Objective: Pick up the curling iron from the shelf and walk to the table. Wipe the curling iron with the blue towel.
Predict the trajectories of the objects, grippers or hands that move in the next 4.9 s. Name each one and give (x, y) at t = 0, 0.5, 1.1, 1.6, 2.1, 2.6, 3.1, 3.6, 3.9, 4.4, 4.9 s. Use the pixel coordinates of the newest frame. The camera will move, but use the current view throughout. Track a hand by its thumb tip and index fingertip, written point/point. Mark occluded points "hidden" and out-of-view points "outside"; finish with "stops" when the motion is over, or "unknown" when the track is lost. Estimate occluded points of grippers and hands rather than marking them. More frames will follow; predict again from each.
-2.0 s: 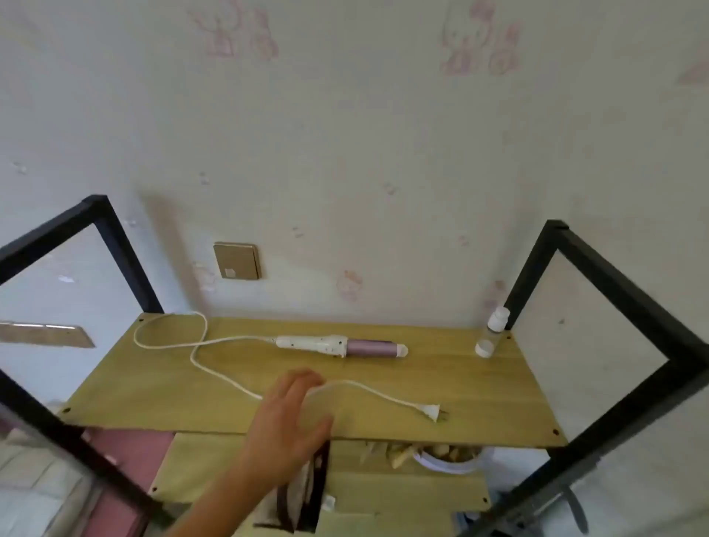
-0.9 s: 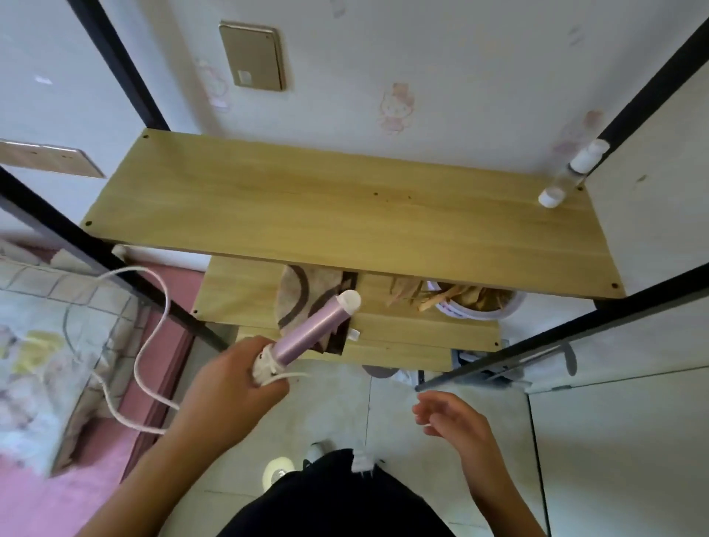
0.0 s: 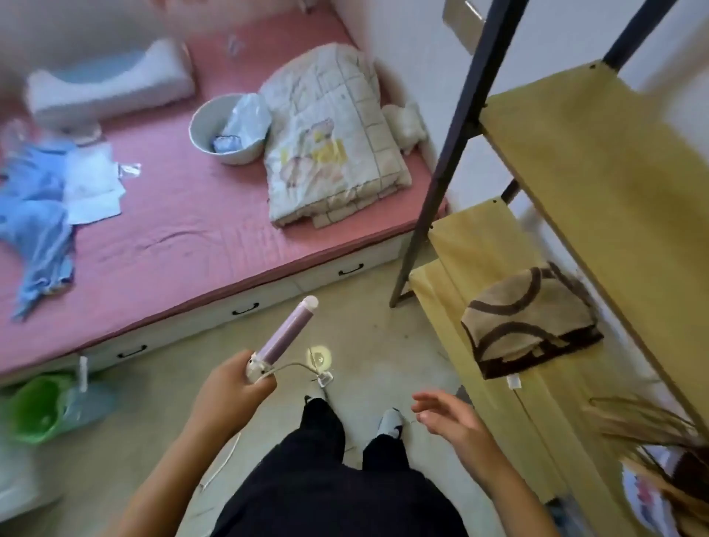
white and purple curling iron: (260, 363) (3, 493) outside outside outside outside outside outside outside outside outside
left hand: (271, 381)/(263, 382) (48, 486)/(44, 493) outside outside outside outside outside outside outside outside outside
right hand: (422, 418)/(411, 402) (197, 412)/(195, 400) outside outside outside outside outside outside outside outside outside

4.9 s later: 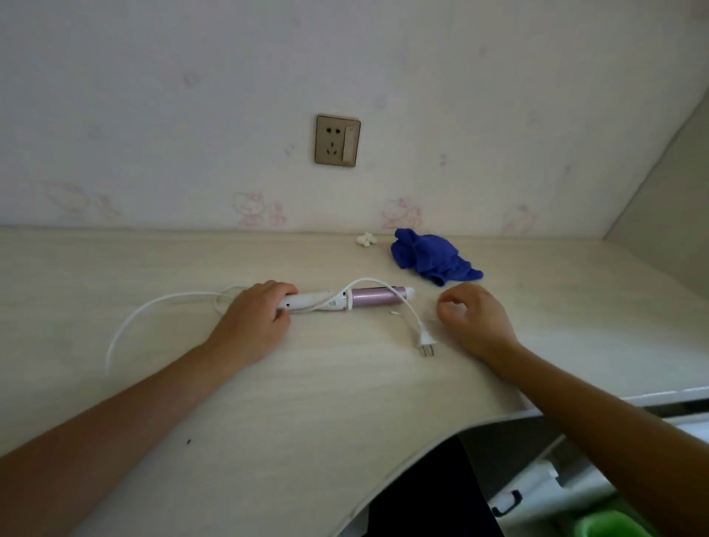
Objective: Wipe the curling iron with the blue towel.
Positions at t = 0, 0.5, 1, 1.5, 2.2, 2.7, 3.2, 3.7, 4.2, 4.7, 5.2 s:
white and purple curling iron: (338, 300) (339, 299) (332, 251) (322, 252) (321, 218) (315, 216) (316, 224) (317, 231) (316, 222) (310, 212) (316, 200)
blue towel: (433, 258) (415, 247) (398, 219) (353, 229) (310, 252) (313, 257) (339, 239) (347, 240) (345, 246) (317, 262) (331, 257)
left hand: (280, 313)/(293, 292) (287, 307)/(291, 292) (291, 265)/(292, 260) (300, 268)/(303, 261) (288, 258)/(303, 262) (280, 255)/(279, 276) (294, 273)/(306, 267) (287, 274)/(301, 272) (297, 250)/(298, 274) (289, 251)/(292, 268) (294, 238)/(307, 259)
right hand: (439, 304)/(436, 305) (410, 261)/(415, 244) (396, 216)/(408, 196) (351, 238)/(357, 210) (314, 261)/(312, 223) (318, 265)/(314, 232) (343, 237)/(340, 212) (349, 240)/(348, 213) (348, 242)/(353, 224) (317, 265)/(312, 244) (337, 251)/(332, 228)

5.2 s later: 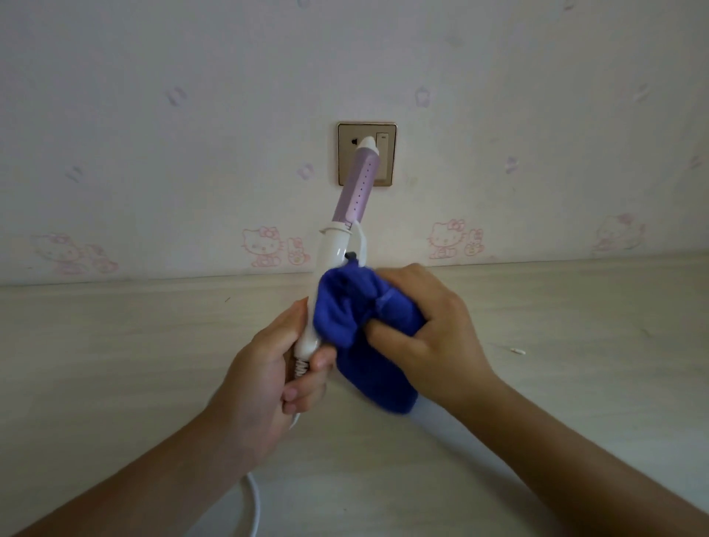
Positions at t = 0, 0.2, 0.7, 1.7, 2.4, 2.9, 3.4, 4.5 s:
white and purple curling iron: (336, 244) (351, 241) (352, 243) (355, 265) (324, 264) (325, 270) (321, 276) (331, 278)
blue towel: (363, 328) (393, 307) (385, 310) (401, 299) (347, 349) (349, 346) (350, 345) (394, 313)
left hand: (305, 304)/(325, 339) (322, 301)/(361, 282) (312, 280)/(339, 322) (326, 299)/(345, 340) (300, 298)/(313, 330) (300, 295)/(324, 323) (303, 290)/(333, 325) (329, 287)/(339, 319)
right hand: (371, 319)/(362, 285) (390, 305)/(382, 267) (385, 307)/(376, 273) (398, 292)/(394, 269) (347, 347)/(334, 316) (345, 345)/(332, 302) (347, 344)/(334, 300) (391, 306)/(381, 275)

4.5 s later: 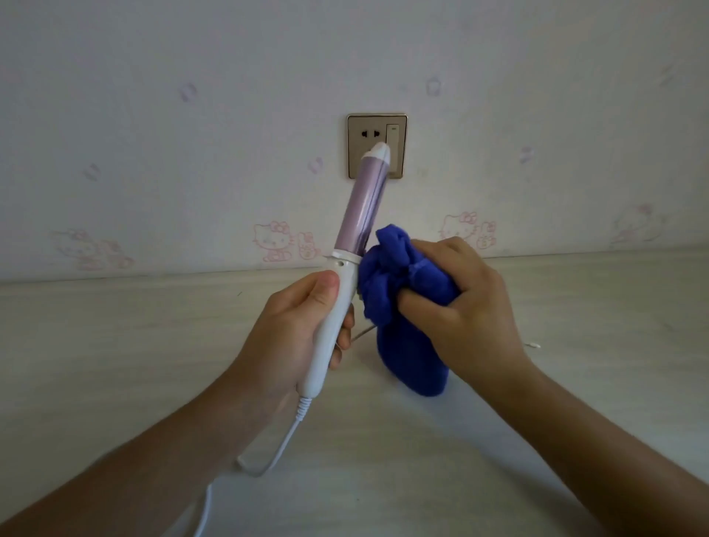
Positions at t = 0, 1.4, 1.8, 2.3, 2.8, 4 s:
white and purple curling iron: (342, 269) (362, 309) (365, 317) (353, 336) (333, 335) (343, 311)
blue towel: (405, 304) (456, 268) (439, 283) (411, 311) (388, 326) (407, 317)
left hand: (340, 278)/(350, 311) (378, 334)/(366, 324) (366, 333)/(370, 330) (341, 332)/(370, 374) (318, 323)/(360, 348) (339, 304)/(356, 346)
right hand: (402, 297)/(392, 267) (449, 254)/(451, 229) (431, 274)/(431, 247) (401, 302)/(397, 279) (377, 322)/(370, 297) (398, 302)/(394, 279)

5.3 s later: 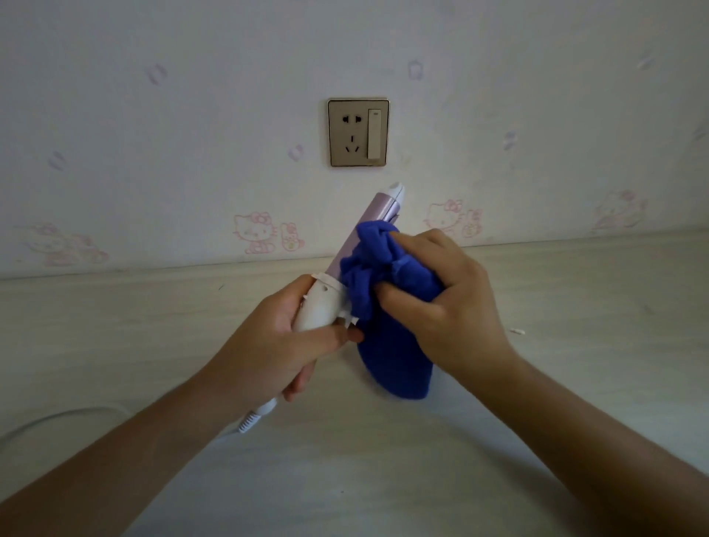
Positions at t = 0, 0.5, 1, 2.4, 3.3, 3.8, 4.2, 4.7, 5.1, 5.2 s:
white and purple curling iron: (327, 296) (340, 294) (340, 298) (329, 293) (328, 289) (322, 288) (326, 278) (347, 299) (334, 303) (331, 307)
blue towel: (389, 303) (426, 265) (426, 262) (395, 291) (391, 298) (379, 313) (379, 313) (459, 253) (428, 299) (428, 308)
left hand: (352, 328)/(349, 307) (330, 288)/(354, 310) (316, 269)/(358, 327) (350, 299)/(343, 298) (296, 253)/(323, 335) (319, 284)/(323, 319) (324, 278)/(325, 328) (348, 305)/(354, 317) (342, 316)/(345, 316) (336, 318)/(341, 318)
right hand: (382, 284)/(373, 255) (420, 247)/(419, 219) (418, 250)/(417, 230) (388, 280)/(381, 254) (382, 283)/(376, 253) (370, 300)/(362, 270) (368, 301)/(357, 269) (457, 224)/(453, 207) (406, 275)/(395, 238) (407, 281)/(391, 250)

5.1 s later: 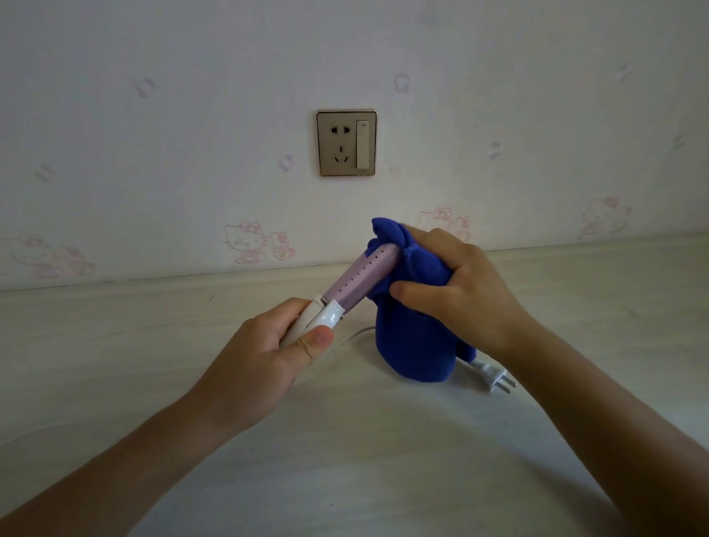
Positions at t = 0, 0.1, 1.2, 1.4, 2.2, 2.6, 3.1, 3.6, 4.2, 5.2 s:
white and purple curling iron: (321, 313) (319, 317) (319, 307) (328, 296) (320, 295) (327, 300) (318, 306) (322, 313) (323, 298) (317, 301)
blue towel: (415, 308) (415, 317) (390, 331) (391, 321) (384, 328) (423, 280) (392, 326) (427, 294) (402, 315) (405, 300)
left hand: (329, 327)/(333, 326) (324, 329)/(329, 328) (322, 310)/(324, 331) (329, 301)/(332, 327) (318, 297)/(326, 319) (322, 307)/(322, 326) (310, 313)/(316, 329) (313, 320)/(317, 335) (316, 306)/(320, 325) (310, 307)/(307, 330)
right hand: (394, 284)/(382, 247) (394, 290)/(378, 260) (371, 288)/(373, 275) (376, 274)/(379, 257) (375, 279)/(369, 271) (422, 241)/(421, 240) (374, 284)/(368, 275) (416, 249)/(414, 247) (386, 276)/(382, 262) (400, 261)/(399, 257)

